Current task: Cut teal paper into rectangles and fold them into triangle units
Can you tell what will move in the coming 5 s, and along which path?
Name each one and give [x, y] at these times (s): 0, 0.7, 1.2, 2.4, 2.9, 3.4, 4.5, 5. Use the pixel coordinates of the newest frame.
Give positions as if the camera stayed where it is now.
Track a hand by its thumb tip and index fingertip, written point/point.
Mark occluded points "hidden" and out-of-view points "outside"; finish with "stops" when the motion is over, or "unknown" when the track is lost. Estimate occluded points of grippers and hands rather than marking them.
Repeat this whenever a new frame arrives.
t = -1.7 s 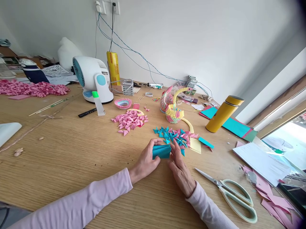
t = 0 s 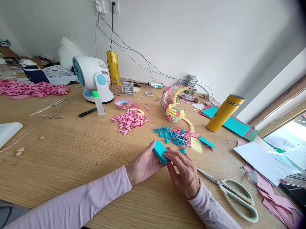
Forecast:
stack of teal paper rectangles: [161, 152] [159, 158] [157, 161] [158, 164] [157, 178] [162, 169] stops
left hand: [157, 140]/[167, 147] [157, 141]/[168, 148] [156, 141]/[164, 152] [161, 144]/[171, 159] [166, 174]/[173, 163] unknown
right hand: [169, 162]/[163, 155] [163, 168]/[161, 158] [162, 169]/[160, 162] [183, 148]/[180, 151] [188, 144]/[184, 140] [186, 145]/[185, 139] [184, 151]/[181, 153] [182, 152]/[181, 154]

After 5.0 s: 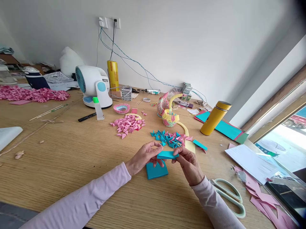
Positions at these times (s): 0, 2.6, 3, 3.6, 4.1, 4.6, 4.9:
single teal paper piece: [167, 155] [158, 165] [158, 165] [165, 153] [163, 156] stops
white-handled scissors: [214, 185] [58, 147] stops
left hand: [163, 148]/[164, 151] [145, 213]/[153, 208] [139, 183]/[143, 186] [162, 153]/[161, 158] [157, 146]/[162, 153] [161, 153]/[162, 159] [162, 155]/[163, 159]
right hand: [175, 153]/[174, 155] [58, 163]/[77, 160] [151, 152]/[149, 145] [171, 153]/[171, 154] [172, 155]/[172, 158] [174, 153]/[170, 150] [168, 153]/[168, 158]

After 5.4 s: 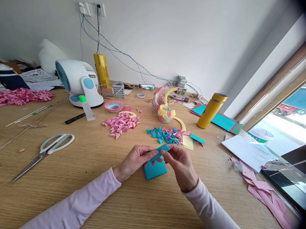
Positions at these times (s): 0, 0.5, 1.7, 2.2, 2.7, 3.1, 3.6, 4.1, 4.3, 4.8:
single teal paper piece: [159, 153] [161, 154] [160, 155] [162, 153] [167, 151] [164, 155] [160, 150] [161, 156] stops
left hand: [158, 152]/[160, 161] [160, 154]/[161, 163] [160, 154]/[160, 163] [158, 154]/[160, 161] [161, 153]/[159, 161] [166, 152]/[162, 155] [160, 149]/[158, 151] [162, 151]/[159, 156] [162, 151]/[160, 156] [165, 157]/[163, 156]
right hand: [161, 150]/[162, 153] [159, 150]/[161, 155] [159, 150]/[162, 156] [172, 143]/[169, 146] [171, 144]/[173, 149] [169, 144]/[171, 149] [162, 151]/[163, 152] [164, 152]/[163, 152] [164, 152]/[162, 154] [166, 151]/[162, 150]

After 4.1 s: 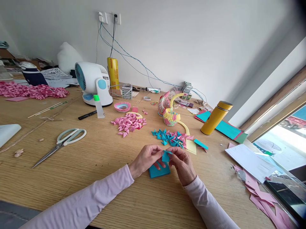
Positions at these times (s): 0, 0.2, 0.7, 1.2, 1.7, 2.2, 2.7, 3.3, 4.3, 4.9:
left hand: [167, 151]/[164, 156] [168, 152]/[165, 157] [170, 157]/[167, 156] [172, 164]/[169, 159] [171, 158]/[165, 155] [171, 159]/[166, 156] [170, 157]/[164, 157] [171, 157]/[169, 159] [168, 151]/[167, 158] [169, 154]/[166, 152]

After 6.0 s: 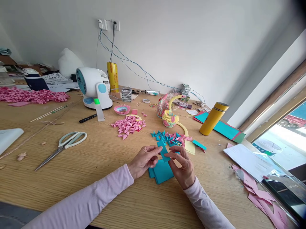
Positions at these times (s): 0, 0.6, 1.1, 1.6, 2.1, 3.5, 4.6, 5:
single teal paper piece: [163, 151] [163, 149] [163, 148] [165, 146] [166, 147] [166, 154] [167, 156] [168, 156]
left hand: [164, 147]/[161, 154] [166, 149]/[164, 156] [168, 154]/[166, 156] [167, 152]/[165, 154] [167, 153]/[166, 152] [168, 153]/[166, 156] [169, 157]/[167, 157] [168, 157]/[167, 157]
right hand: [170, 158]/[164, 156] [168, 154]/[166, 156] [168, 153]/[170, 155] [169, 152]/[170, 154] [168, 153]/[170, 157] [169, 155]/[169, 155] stops

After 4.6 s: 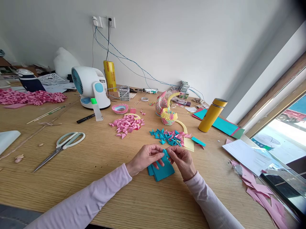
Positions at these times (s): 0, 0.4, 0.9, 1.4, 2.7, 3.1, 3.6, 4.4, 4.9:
single teal paper piece: [166, 154] [166, 154] [166, 157] [163, 151] [167, 150] [167, 151] [165, 147] [164, 147] [162, 147]
left hand: [167, 155]/[166, 154] [166, 154]/[165, 154] [166, 153]/[165, 152] [162, 146]/[161, 147] [166, 153]/[165, 154] [165, 154]/[164, 156] [164, 150]/[161, 153] [160, 141]/[164, 150] [161, 144]/[162, 151]
right hand: [168, 150]/[166, 153] [169, 151]/[166, 152] [167, 152]/[166, 154] [165, 152]/[162, 154] [166, 153]/[166, 157] [166, 153]/[166, 159] [173, 148]/[169, 147] [168, 152]/[170, 155] [166, 153]/[167, 156]

